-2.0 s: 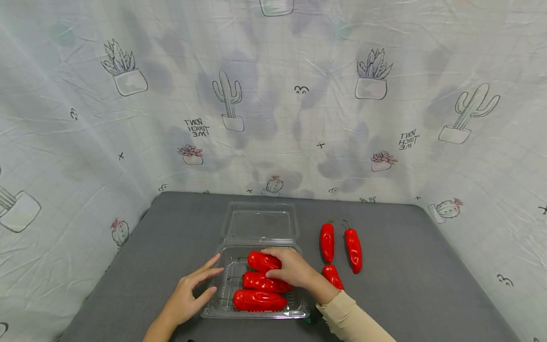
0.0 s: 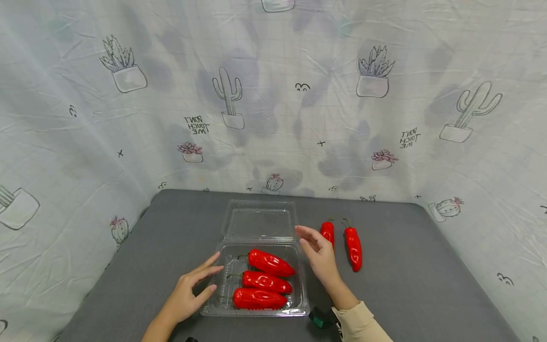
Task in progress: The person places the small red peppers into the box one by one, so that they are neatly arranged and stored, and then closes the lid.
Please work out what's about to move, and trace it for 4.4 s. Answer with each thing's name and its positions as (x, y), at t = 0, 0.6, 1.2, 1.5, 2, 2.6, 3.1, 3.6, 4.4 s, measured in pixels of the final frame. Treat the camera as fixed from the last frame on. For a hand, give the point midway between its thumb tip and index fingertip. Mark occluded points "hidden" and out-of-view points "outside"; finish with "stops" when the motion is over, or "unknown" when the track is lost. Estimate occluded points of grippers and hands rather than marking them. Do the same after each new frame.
right hand: (296, 235) (334, 237) (353, 239) (359, 239) (358, 247) (352, 249) (352, 251) (356, 252) (363, 243)

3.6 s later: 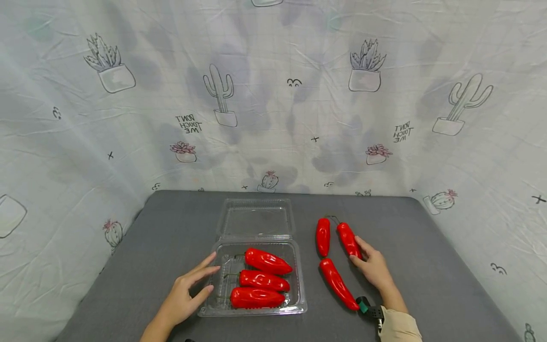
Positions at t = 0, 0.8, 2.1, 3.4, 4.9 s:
small red pepper: (350, 242) (356, 235) (303, 247) (268, 280) (264, 285)
right hand: (352, 248) (359, 238) (309, 251) (275, 280) (269, 289)

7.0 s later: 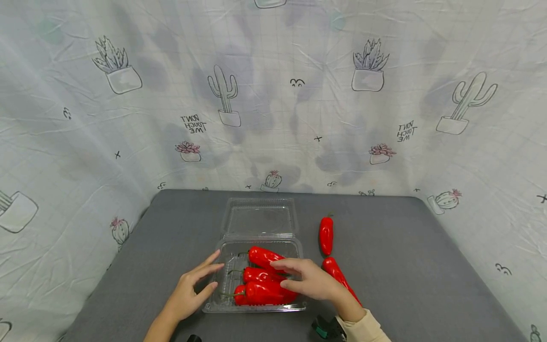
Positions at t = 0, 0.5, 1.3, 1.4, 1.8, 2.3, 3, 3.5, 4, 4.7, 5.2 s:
small red pepper: (338, 276) (338, 276) (338, 276) (338, 276) (338, 276) (340, 278) (342, 278) (343, 278) (339, 275) (334, 278) (323, 269)
right hand: (273, 277) (289, 268) (324, 273) (328, 273) (332, 276) (331, 277) (338, 276) (340, 277) (336, 275) (332, 273) (325, 265)

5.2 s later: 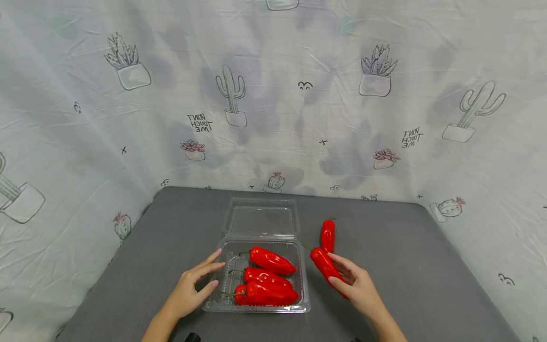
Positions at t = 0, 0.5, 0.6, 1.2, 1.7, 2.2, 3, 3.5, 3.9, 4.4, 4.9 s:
small red pepper: (329, 271) (307, 261) (303, 260) (280, 257) (273, 263) (270, 265) (269, 267) (268, 271) (268, 272) (272, 267) (273, 269)
right hand: (327, 268) (305, 261) (300, 260) (275, 257) (267, 263) (264, 266) (263, 267) (262, 271) (262, 271) (263, 267) (267, 259)

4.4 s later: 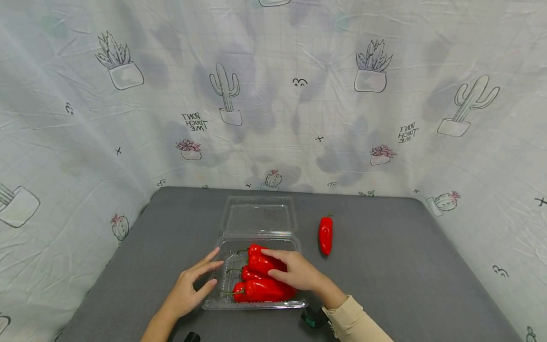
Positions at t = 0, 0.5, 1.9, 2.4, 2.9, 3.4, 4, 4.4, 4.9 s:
right hand: (261, 265) (265, 257) (322, 231) (325, 233) (323, 232) (326, 236) (329, 238) (325, 233) (318, 231)

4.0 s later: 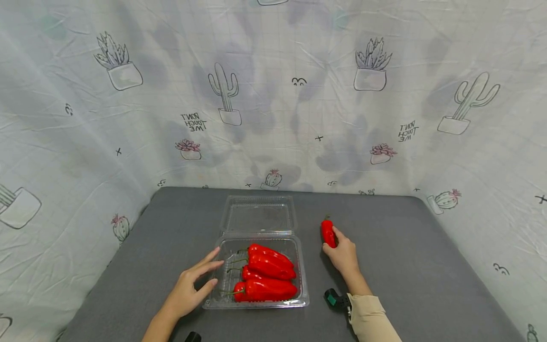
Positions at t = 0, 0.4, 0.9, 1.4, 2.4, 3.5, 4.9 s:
small red pepper: (329, 237) (326, 234) (320, 229) (313, 230) (286, 241) (269, 248) (269, 254)
right hand: (329, 237) (325, 233) (319, 230) (312, 232) (285, 245) (267, 250) (269, 252)

